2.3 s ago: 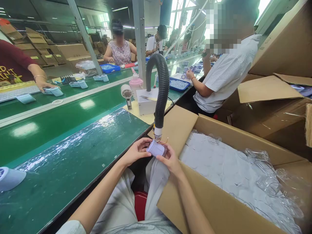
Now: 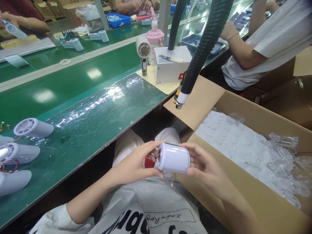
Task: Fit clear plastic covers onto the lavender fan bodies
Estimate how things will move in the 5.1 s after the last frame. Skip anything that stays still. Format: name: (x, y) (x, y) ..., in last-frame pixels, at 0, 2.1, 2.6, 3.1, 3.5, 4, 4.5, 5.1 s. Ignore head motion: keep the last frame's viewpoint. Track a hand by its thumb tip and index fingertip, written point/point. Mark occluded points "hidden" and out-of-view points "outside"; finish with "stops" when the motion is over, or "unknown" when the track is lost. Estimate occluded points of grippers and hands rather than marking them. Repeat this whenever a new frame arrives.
lavender fan body with clear cover: (174, 158) (97, 71) stops
lavender fan body: hidden (94, 117) (143, 151) (149, 147) (146, 152) (153, 147) (155, 148) (156, 152)
clear plastic cover: hidden hidden (161, 138) (167, 144) (167, 137) (163, 146) (165, 148) (162, 152)
left hand: (166, 178)/(168, 142) (92, 119)/(95, 115) (150, 146)/(153, 143) (157, 158)/(156, 137) (153, 147)/(155, 147) (160, 162)/(159, 137) (156, 157)/(157, 135) (156, 171)/(160, 138)

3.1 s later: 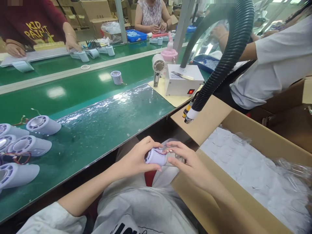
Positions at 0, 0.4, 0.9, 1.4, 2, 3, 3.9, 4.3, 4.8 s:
lavender fan body: (156, 157) (153, 162) (160, 157) (163, 159) (164, 163) (166, 168) (164, 165) (166, 172) (167, 176)
clear plastic cover: (175, 157) (175, 149) (171, 158) (173, 160) (170, 164) (170, 169) (167, 167) (168, 172) (169, 176)
left hand: (164, 170)/(163, 148) (160, 158)/(161, 158) (166, 174)/(167, 149) (163, 169)/(165, 146) (163, 184)/(169, 150) (162, 190)/(172, 155) (163, 177)/(167, 153) (159, 189)/(168, 151) (159, 203)/(170, 154)
right hand: (168, 156)/(162, 156) (172, 154)/(166, 144) (168, 153)/(172, 166) (171, 170)/(167, 153) (172, 175)/(171, 156) (178, 158)/(172, 169) (173, 180)/(171, 163) (171, 188)/(168, 162) (171, 191)/(173, 163)

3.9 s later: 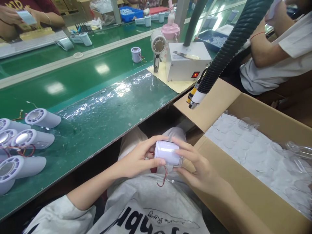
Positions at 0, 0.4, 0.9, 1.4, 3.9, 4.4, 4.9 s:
lavender fan body: (167, 153) (169, 158) (171, 162) (183, 115) (121, 61) stops
clear plastic cover: (171, 154) (172, 159) (173, 162) (184, 115) (121, 62) stops
lavender fan body: hidden hidden (60, 133) (60, 133) (103, 123) (163, 141) (168, 142)
clear plastic cover: hidden hidden hidden hidden (187, 145) (179, 144) (175, 144)
left hand: (167, 163)/(170, 140) (164, 175)/(171, 138) (164, 188)/(174, 141) (186, 123)/(187, 104) (119, 118)/(119, 121) (170, 150)/(170, 138) (169, 156)/(170, 132)
right hand: (177, 166)/(175, 149) (176, 173)/(172, 148) (176, 177)/(177, 149) (189, 122)/(191, 108) (179, 149)/(172, 135) (173, 147)/(174, 151) (178, 147)/(177, 144)

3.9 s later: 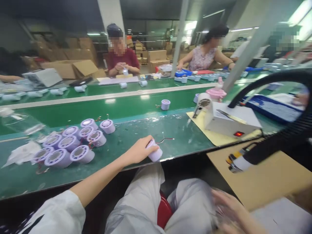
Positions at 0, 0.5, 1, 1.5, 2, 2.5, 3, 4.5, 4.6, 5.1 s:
lavender fan body: (154, 151) (199, 194) (204, 199) (205, 209) (210, 203) (232, 177) (223, 187) (215, 213) (216, 204) (229, 178)
clear plastic cover: (225, 216) (212, 208) (208, 204) (208, 215) (212, 208) (229, 180) (222, 191) (216, 218) (217, 208) (227, 181)
left hand: (158, 148)/(155, 149) (201, 209)/(202, 193) (199, 216)/(203, 186) (196, 231)/(209, 194) (200, 218)/(209, 181) (227, 179)/(228, 165) (210, 198)/(222, 175) (201, 229)/(219, 193) (205, 215)/(219, 183) (227, 179)/(232, 166)
right hand: (212, 215)/(206, 191) (204, 208)/(205, 214) (213, 211)/(212, 206) (211, 233)/(212, 205) (218, 221)/(217, 199) (234, 189)/(232, 178) (222, 206)/(227, 190) (230, 204)/(208, 221) (226, 196)/(209, 210) (233, 179)/(219, 174)

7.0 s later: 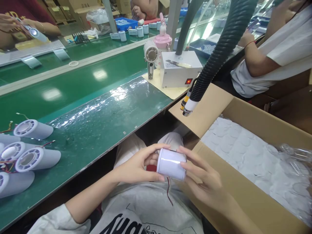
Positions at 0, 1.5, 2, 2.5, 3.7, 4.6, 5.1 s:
lavender fan body: (172, 164) hidden (134, 60) stops
clear plastic cover: (173, 164) hidden (134, 61) stops
lavender fan body: (38, 159) hidden (16, 163) hidden (159, 156) (163, 163) (164, 164)
clear plastic cover: hidden hidden hidden (165, 154) (172, 156) (170, 163) (169, 163)

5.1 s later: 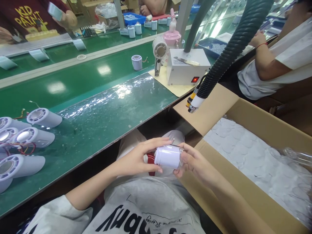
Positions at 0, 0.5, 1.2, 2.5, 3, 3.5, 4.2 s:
lavender fan body: (167, 157) (167, 157) (170, 158) (105, 68) stops
clear plastic cover: (172, 157) (172, 158) (173, 159) (105, 68) stops
lavender fan body: (44, 118) (44, 118) (44, 118) (44, 118) (39, 119) (144, 154) (163, 151)
clear plastic cover: hidden hidden hidden hidden hidden (163, 138) (171, 152)
left hand: (165, 174)/(172, 142) (165, 176)/(173, 145) (165, 176)/(171, 142) (73, 68)/(66, 68) (59, 105)/(47, 114) (152, 138)/(155, 144) (164, 165)/(169, 140)
right hand: (178, 151)/(173, 153) (177, 142)/(169, 166) (177, 171)/(173, 146) unknown

